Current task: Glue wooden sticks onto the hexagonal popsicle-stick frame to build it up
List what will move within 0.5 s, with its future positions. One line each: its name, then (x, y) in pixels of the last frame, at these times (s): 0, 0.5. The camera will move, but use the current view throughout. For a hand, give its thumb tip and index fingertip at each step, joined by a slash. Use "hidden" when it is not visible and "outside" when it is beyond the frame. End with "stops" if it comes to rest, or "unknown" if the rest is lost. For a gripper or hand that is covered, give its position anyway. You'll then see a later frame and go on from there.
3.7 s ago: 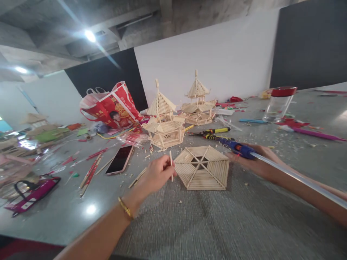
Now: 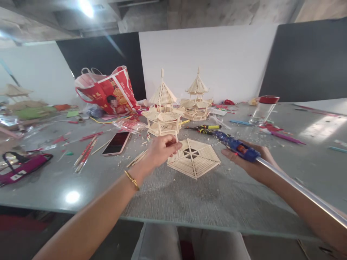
blue hot glue gun: (236, 146) (241, 161)
short wooden stick: (177, 142) (190, 155)
left hand: (182, 145)/(178, 149) (195, 159)/(191, 159)
right hand: (225, 153)/(233, 157) (228, 168)/(237, 169)

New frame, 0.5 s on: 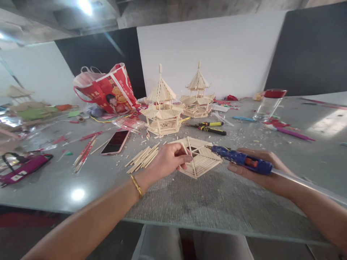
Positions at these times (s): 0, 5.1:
blue hot glue gun: (243, 160) (251, 179)
short wooden stick: (189, 153) (174, 159)
left hand: (193, 158)/(189, 157) (176, 160)/(176, 160)
right hand: (229, 167)/(238, 167) (237, 191)/(245, 189)

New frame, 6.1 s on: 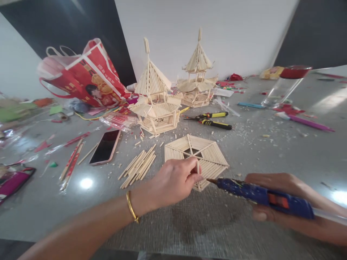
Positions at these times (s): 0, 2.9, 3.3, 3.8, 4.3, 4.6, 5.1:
blue hot glue gun: (264, 196) (260, 197) (254, 195) (243, 195) stops
short wooden stick: (198, 173) (198, 177) (192, 170) (193, 173) stops
left hand: (202, 176)/(200, 177) (202, 179)/(201, 182) (196, 172)/(194, 171) stops
right hand: (251, 211)/(262, 211) (252, 217)/(261, 211) (248, 215)/(256, 211) (236, 214)/(248, 210) (237, 213)/(250, 208) (236, 212)/(251, 209) (237, 211)/(253, 209)

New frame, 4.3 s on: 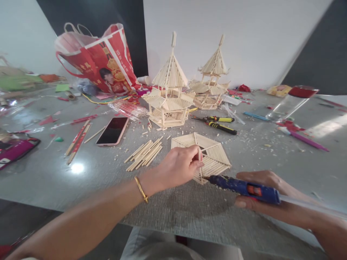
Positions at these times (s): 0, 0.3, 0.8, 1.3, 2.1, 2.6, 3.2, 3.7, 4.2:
blue hot glue gun: (244, 188) (244, 189) (245, 189) (246, 189) (245, 189) (244, 188) (253, 185) (257, 180) (271, 160)
left hand: (202, 163)/(200, 164) (203, 163)/(201, 164) (203, 164)/(200, 165) (203, 163)/(201, 164) (202, 164)/(201, 165) (203, 165)/(201, 167) (205, 168)/(203, 169) stops
right hand: (236, 203)/(248, 201) (235, 203)/(249, 202) (236, 202)/(251, 202) (237, 204)/(253, 204) (236, 202)/(250, 203) (236, 203)/(249, 202) (243, 197)/(256, 199) (247, 193)/(261, 196) (259, 167)/(272, 170)

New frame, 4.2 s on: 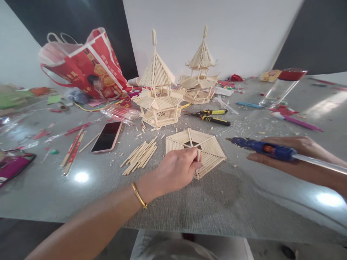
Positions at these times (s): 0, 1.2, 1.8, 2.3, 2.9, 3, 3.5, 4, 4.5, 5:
blue hot glue gun: (262, 148) (240, 141) (246, 141) (256, 141) stops
right hand: (251, 157)/(264, 159) (246, 146)/(243, 146) (206, 152)/(199, 145) (204, 154)/(197, 155) (206, 157)/(201, 152) (206, 156)/(200, 152) (206, 156)/(200, 159) stops

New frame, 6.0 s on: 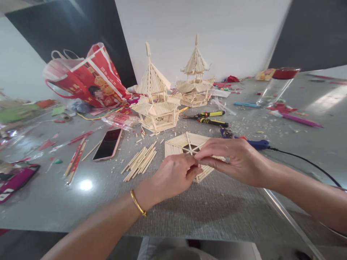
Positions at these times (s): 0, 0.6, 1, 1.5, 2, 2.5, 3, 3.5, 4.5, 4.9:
left hand: (198, 168)/(197, 170) (198, 167)/(197, 170) (198, 168)/(196, 171) (198, 169)/(197, 170) (198, 169)/(195, 171) (199, 168)/(194, 172) (200, 169)/(196, 170) (196, 158)/(187, 141) (148, 165)/(146, 167) (147, 166)/(147, 168)
right hand: (204, 161)/(197, 164) (203, 161)/(196, 162) (202, 161)/(193, 159) (203, 162)/(192, 161) (203, 163)/(193, 160) (204, 162)/(193, 158) (207, 159)/(197, 155) (212, 139)/(205, 138) (218, 135)/(215, 133) (218, 134)/(214, 134)

